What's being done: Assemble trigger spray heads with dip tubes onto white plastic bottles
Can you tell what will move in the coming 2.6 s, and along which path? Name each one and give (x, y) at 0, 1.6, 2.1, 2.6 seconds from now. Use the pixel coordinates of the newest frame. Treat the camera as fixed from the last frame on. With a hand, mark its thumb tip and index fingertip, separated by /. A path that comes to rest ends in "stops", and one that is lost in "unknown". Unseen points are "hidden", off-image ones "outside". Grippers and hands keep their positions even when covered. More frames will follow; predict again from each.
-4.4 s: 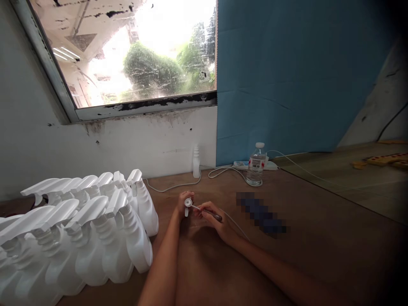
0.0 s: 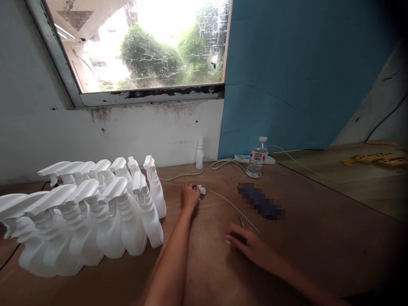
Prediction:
white trigger spray head: (201, 190) (206, 197) stops
white plastic spray bottle: (156, 190) (164, 185) (199, 161) (200, 165)
right hand: (228, 237)/(230, 245) (163, 175)/(164, 167) (201, 149)/(206, 143) (202, 146)/(208, 146)

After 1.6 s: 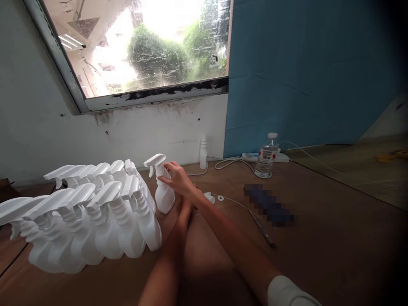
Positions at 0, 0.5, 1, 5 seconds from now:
white plastic spray bottle: (164, 187) (200, 161) (201, 166) (194, 168)
right hand: (160, 177)/(161, 169) (198, 150)/(205, 143) (198, 147)/(206, 146) outside

